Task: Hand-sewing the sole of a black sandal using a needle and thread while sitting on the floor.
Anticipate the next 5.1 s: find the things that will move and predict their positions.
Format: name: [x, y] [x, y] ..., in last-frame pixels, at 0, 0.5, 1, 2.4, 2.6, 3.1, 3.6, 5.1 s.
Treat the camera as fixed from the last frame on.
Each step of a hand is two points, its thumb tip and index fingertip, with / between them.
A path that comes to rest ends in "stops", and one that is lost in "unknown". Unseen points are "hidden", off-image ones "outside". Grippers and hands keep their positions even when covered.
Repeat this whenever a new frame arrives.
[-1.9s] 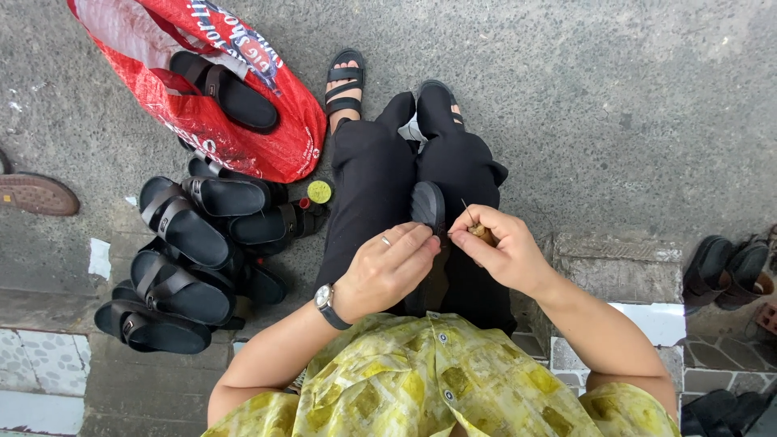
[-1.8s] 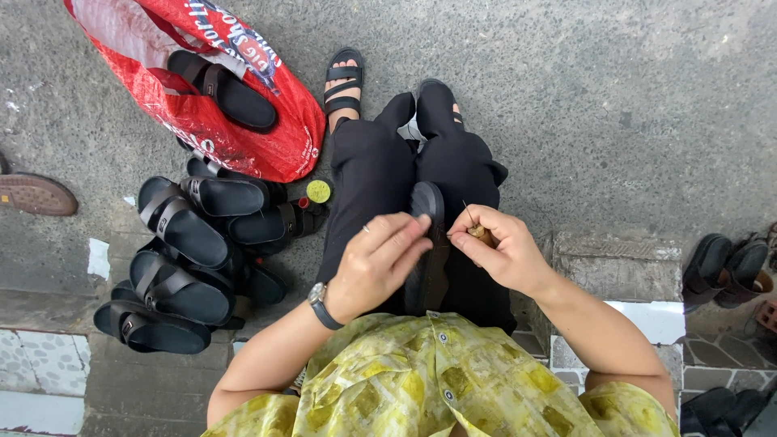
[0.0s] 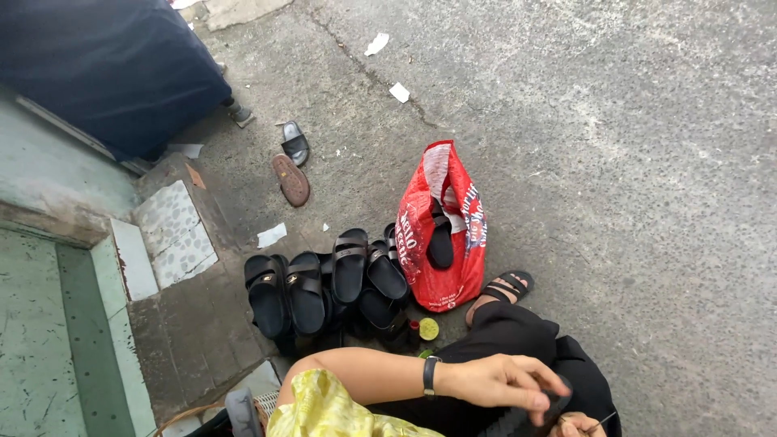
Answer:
black sandal with ridged sole: [534, 413] [531, 417] [530, 433] [544, 424] [538, 424] [527, 424] [526, 411] [536, 418]
left hand: [538, 404]/[535, 420] [533, 417]/[535, 404] [533, 416]/[534, 417] outside/[570, 399] [548, 434]/[565, 401] outside/[561, 407] [529, 429]/[527, 427] [552, 409]/[557, 400]

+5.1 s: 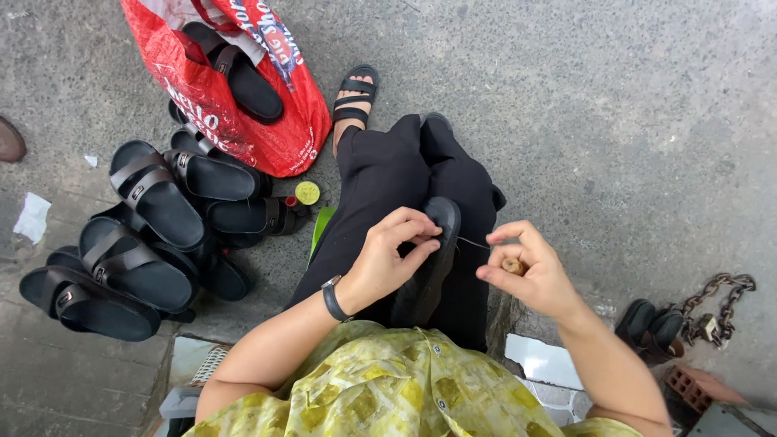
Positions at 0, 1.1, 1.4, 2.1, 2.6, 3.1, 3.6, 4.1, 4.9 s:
black sandal with ridged sole: [429, 261] [448, 247] [437, 259] [442, 256] [439, 261] [436, 264] [438, 264] [437, 259] [444, 246]
wooden-handled sewing awl: [510, 262] [517, 255] [519, 253] [526, 244] [505, 250] [505, 248] [505, 246] [495, 254] [467, 254]
left hand: [437, 242]/[437, 232] [440, 225]/[453, 174] [453, 248]/[468, 189] [479, 246]/[469, 180] [483, 252]/[479, 191] [486, 255]/[480, 193] [486, 253]/[479, 198] [481, 267]/[478, 199] [471, 259]/[472, 189]
right hand: [483, 277]/[493, 239] [492, 226]/[497, 215] [500, 244]/[522, 221] [516, 245]/[519, 232] [508, 256]/[494, 240] [514, 267]/[493, 241] [514, 260]/[503, 238] [494, 260]/[494, 253] [467, 258]/[466, 245]

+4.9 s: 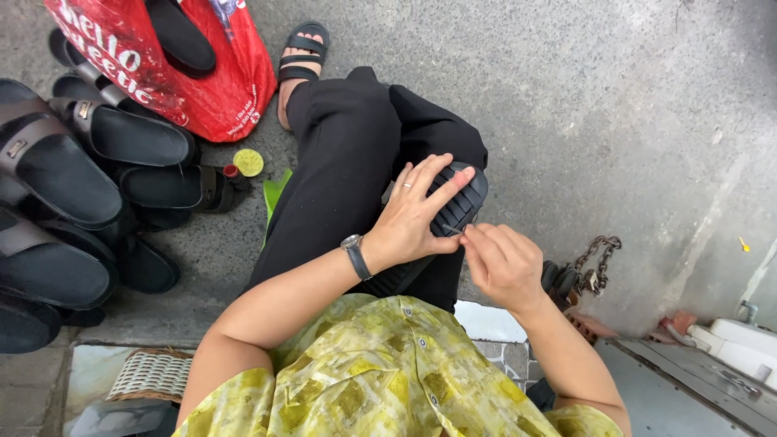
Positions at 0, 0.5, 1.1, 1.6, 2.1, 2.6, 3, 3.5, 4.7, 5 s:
black sandal with ridged sole: [435, 228] [430, 212] [422, 205] [409, 214] [409, 214] [407, 220] [407, 221] [409, 227] [402, 218] [403, 217]
wooden-handled sewing awl: [465, 235] [481, 227] [490, 219] [471, 174] [461, 167] [483, 204] [459, 203] [431, 202] [430, 188] [431, 186]
thin sewing thread: hidden hidden hidden hidden [401, 170] [423, 196] hidden hidden [415, 193] [417, 188]
left hand: [458, 241]/[470, 171] [455, 224]/[462, 169] [443, 186]/[436, 189] [427, 190]/[422, 176] [356, 140]/[372, 117] [435, 211]/[431, 176] [429, 220]/[440, 169] [436, 225]/[439, 180] [408, 210]/[409, 209] [400, 187]/[403, 191]
right hand: [464, 239]/[465, 226] [461, 224]/[467, 208] [473, 211]/[475, 204] [451, 174]/[451, 157] [444, 170]/[442, 155] [482, 209]/[454, 183] [479, 213]/[450, 191] [461, 213]/[439, 191] [453, 201]/[447, 185] [451, 199]/[447, 182]

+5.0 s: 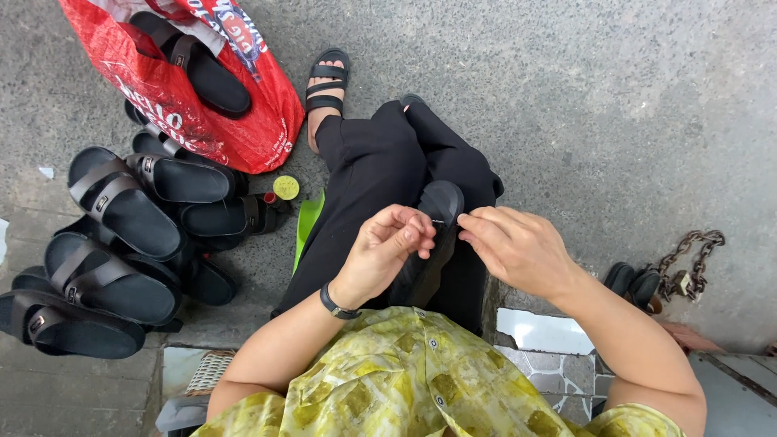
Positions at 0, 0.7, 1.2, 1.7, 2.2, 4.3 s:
black sandal with ridged sole: [430, 246] [429, 246] [426, 245] [428, 251] [427, 246] [424, 262]
left hand: [414, 226]/[420, 227] [413, 251]/[422, 239] [419, 241]/[419, 240] [443, 237]/[443, 226] [445, 234]/[439, 235] [436, 248]/[439, 242]
right hand: [467, 233]/[461, 217] [467, 232]/[462, 215] [464, 232]/[458, 218] [469, 235]/[461, 222] [495, 238]/[460, 215] [457, 238]/[453, 236]

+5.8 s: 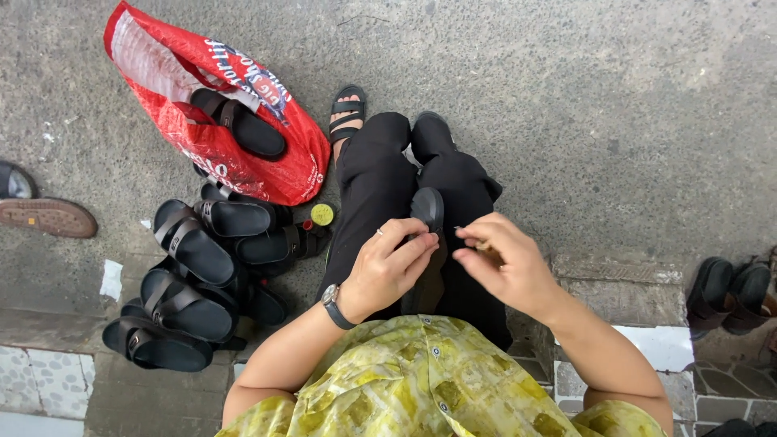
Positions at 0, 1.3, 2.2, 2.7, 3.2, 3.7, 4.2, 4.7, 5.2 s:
wooden-handled sewing awl: [482, 245] [460, 243] [469, 233] [464, 238] [461, 239] [473, 240] [452, 238] [462, 239] [462, 242]
left hand: [435, 240]/[431, 241] [434, 247]/[432, 239] [408, 247]/[416, 258] [423, 243]/[420, 226] [421, 244]/[396, 252] [409, 235]/[428, 245] [389, 205]/[404, 237] [387, 207]/[414, 215] [422, 246]/[412, 208]
right hand: [459, 254]/[459, 235] [446, 234]/[442, 232] [449, 231]/[447, 238] [447, 230]/[443, 236] [445, 231]/[444, 241] [449, 239]/[449, 227] [436, 230]/[432, 231] [440, 233]/[436, 224] [435, 238]/[441, 215]

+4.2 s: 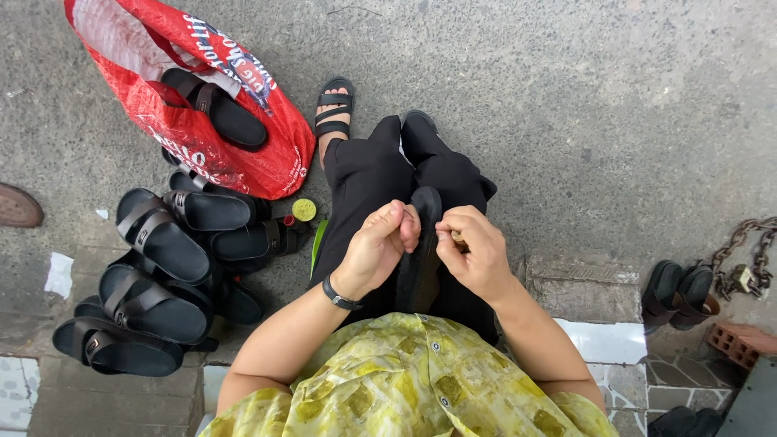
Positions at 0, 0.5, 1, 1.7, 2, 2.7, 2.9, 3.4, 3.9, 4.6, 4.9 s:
black sandal with ridged sole: [420, 251] [420, 251] [418, 245] [418, 249] [417, 249] [417, 250] [417, 249] [416, 249] [417, 246] [424, 238] [427, 237]
wooden-handled sewing awl: [458, 235] [467, 236] [465, 240] [467, 242] [466, 242] [466, 240] [465, 239] [464, 237] [469, 236] [461, 252] [461, 255]
left hand: [394, 200]/[408, 232] [391, 202]/[417, 211] [426, 242]/[418, 203] [421, 211]/[411, 238] [416, 213]/[403, 239] [411, 210]/[399, 232] [409, 209]/[399, 230] [406, 206]/[394, 230] [401, 202]/[407, 225] [422, 217]/[455, 148] [432, 222]/[441, 160]
right hand: [441, 227]/[438, 227] [444, 230]/[442, 220] [437, 235]/[446, 213] [437, 239]/[442, 223] [436, 238]/[439, 222] [435, 237]/[438, 221] [434, 236]/[436, 221] [433, 235]/[436, 218] [439, 232]/[442, 214] [426, 259]/[456, 207] [437, 253]/[457, 210]

